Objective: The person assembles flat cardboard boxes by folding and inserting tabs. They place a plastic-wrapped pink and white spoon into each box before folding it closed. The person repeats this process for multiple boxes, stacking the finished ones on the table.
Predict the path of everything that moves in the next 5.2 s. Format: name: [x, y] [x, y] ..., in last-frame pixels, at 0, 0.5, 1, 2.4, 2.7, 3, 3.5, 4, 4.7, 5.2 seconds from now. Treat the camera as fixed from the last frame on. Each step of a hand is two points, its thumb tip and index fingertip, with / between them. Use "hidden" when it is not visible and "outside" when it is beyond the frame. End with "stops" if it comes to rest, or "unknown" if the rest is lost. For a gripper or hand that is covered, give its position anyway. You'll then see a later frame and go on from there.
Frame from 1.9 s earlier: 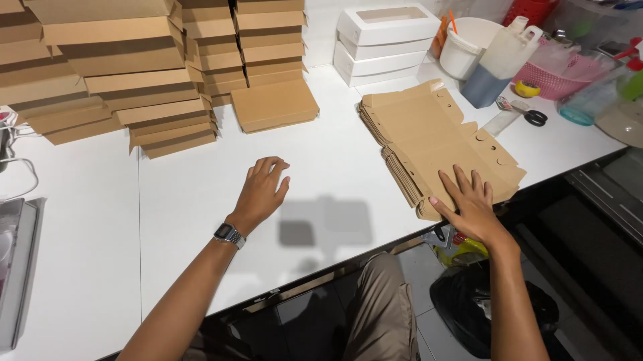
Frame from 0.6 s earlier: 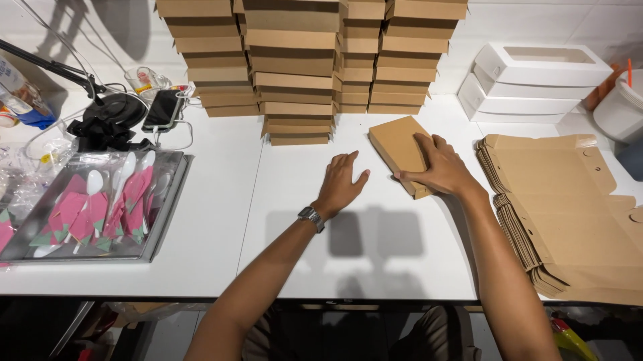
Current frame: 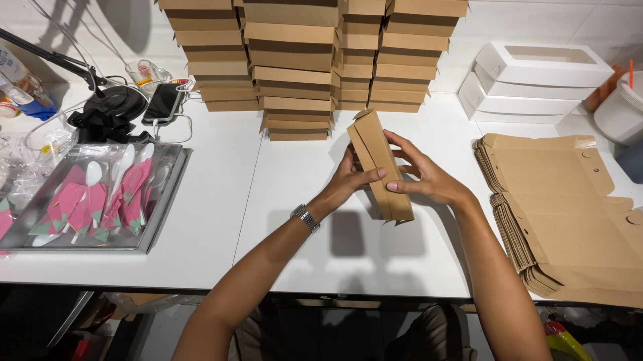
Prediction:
brown cardboard box: [381, 165] [400, 142] [392, 152] [389, 155] [390, 165] [391, 175] [371, 198] [372, 192] [333, 159] [325, 155]
plastic-wrapped pink and white spoon: hidden [365, 162] [360, 173] [220, 147] [99, 193] hidden hidden hidden hidden hidden
left hand: [386, 171]/[370, 141] [356, 174]/[361, 148] [341, 191]/[352, 159] [211, 166]/[207, 150] [115, 198]/[111, 192] [225, 185]/[226, 177] [415, 137]/[403, 139] [411, 136]/[406, 136] [374, 118]/[368, 115] [334, 222]/[334, 214]
right hand: [386, 191]/[383, 133] [462, 131]/[463, 99] [457, 128]/[449, 120] [444, 134]/[445, 114] unknown

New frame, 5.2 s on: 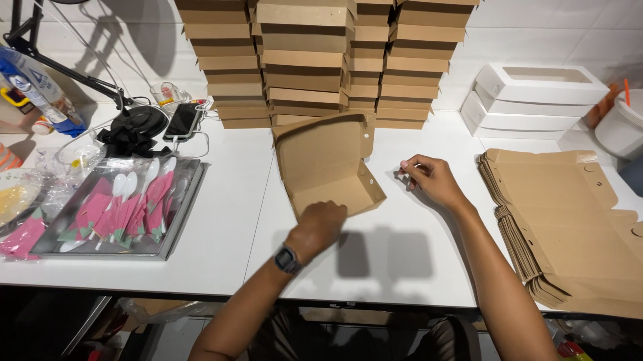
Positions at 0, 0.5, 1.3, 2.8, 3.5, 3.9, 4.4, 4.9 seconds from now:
brown cardboard box: [328, 168] [323, 216] [356, 238] [363, 224] [359, 225] [361, 228] [364, 230] [368, 222]
left hand: [336, 233]/[337, 225] [289, 255]/[299, 237] [410, 266]/[408, 217] [412, 275]/[404, 281] [408, 266]/[403, 274] [415, 278]/[407, 297] [339, 187]/[333, 170] [412, 183]/[397, 168]
right hand: [403, 163]/[401, 171] [419, 156]/[416, 165] [471, 206]/[455, 237] [422, 272]/[416, 285] [421, 269]/[413, 283] [429, 270]/[421, 282] [414, 200]/[429, 173] [415, 169]/[408, 163]

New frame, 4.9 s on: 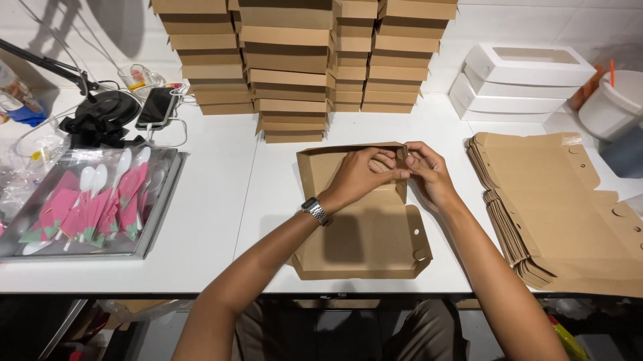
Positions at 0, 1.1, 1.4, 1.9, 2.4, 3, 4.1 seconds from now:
brown cardboard box: [362, 211] [356, 215] [354, 215] stops
left hand: [409, 170]/[392, 154] [393, 168]/[377, 169] [391, 185]/[376, 166] [383, 192]/[374, 168] [383, 190]/[373, 168] [381, 179]/[370, 180] [382, 183]/[374, 185]
right hand: [409, 154]/[402, 148] [403, 157]/[398, 163] [391, 180]/[388, 166] [389, 187]/[384, 177] [388, 185]/[384, 179] [385, 182]/[387, 184] [397, 179]/[397, 180]

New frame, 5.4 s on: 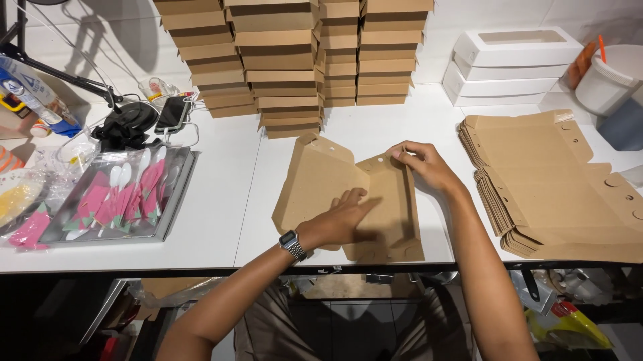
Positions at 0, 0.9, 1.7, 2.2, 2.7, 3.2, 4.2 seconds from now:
brown cardboard box: [352, 196] [322, 176] [320, 175] [325, 177] [326, 179] [327, 173] [323, 178]
left hand: [379, 238]/[380, 199] [388, 182]/[358, 153] [388, 179]/[359, 153] [387, 185]/[364, 157] [364, 188]/[370, 171] [357, 181]/[369, 168] [355, 182]/[356, 160]
right hand: [393, 150]/[386, 152] [386, 173]/[381, 181] [385, 179]/[383, 183] [387, 170]/[389, 181] [377, 174]/[372, 183] [376, 169]/[371, 177] [382, 171]/[378, 155]

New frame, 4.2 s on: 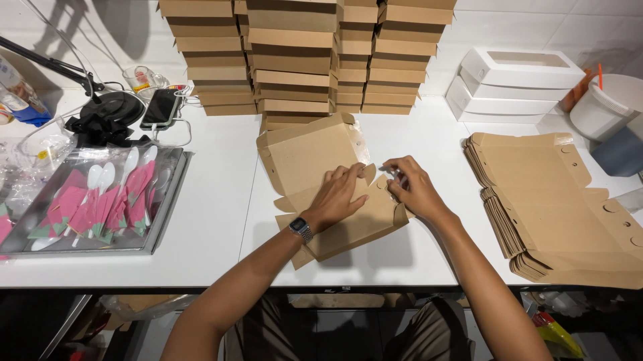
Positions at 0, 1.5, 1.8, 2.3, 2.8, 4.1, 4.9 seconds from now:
brown cardboard box: [330, 189] [381, 198] [384, 200] [384, 220] [386, 223] [523, 210] [558, 204]
left hand: [363, 195]/[365, 172] [362, 237]/[355, 206] [369, 218]/[359, 196] [376, 200]/[365, 182] [365, 179]/[354, 160] [359, 154]/[376, 165] [367, 177]/[374, 184]
right hand: [392, 185]/[388, 168] [400, 235]/[410, 210] [398, 222]/[408, 200] [394, 210]/[404, 198] [395, 170]/[400, 158] [592, 273]/[602, 258] outside

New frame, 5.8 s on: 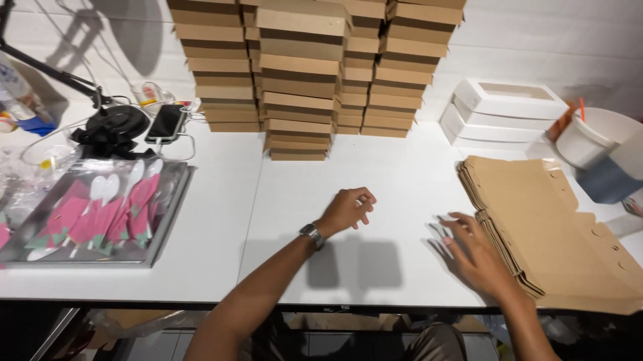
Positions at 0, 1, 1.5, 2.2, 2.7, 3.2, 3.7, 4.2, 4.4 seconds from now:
brown cardboard box: [301, 26] [301, 26] [301, 26] [301, 26] [304, 26] [362, 50] [373, 194] [357, 199] [361, 196]
left hand: [370, 204]/[373, 204] [356, 194]/[357, 186] [355, 192]/[347, 176] [353, 181]/[355, 173] [299, 45]/[289, 5] [296, 49]/[326, 26] [352, 205]/[352, 187] [327, 165]/[319, 156] [331, 175]/[335, 178]
right hand: [445, 242]/[441, 230] [376, 176]/[386, 170] [455, 197]/[478, 177] [546, 236]/[540, 223] [398, 187]/[391, 184] [411, 176]/[404, 172] [413, 180]/[392, 168] [396, 182]/[393, 192] [399, 179]/[400, 194]

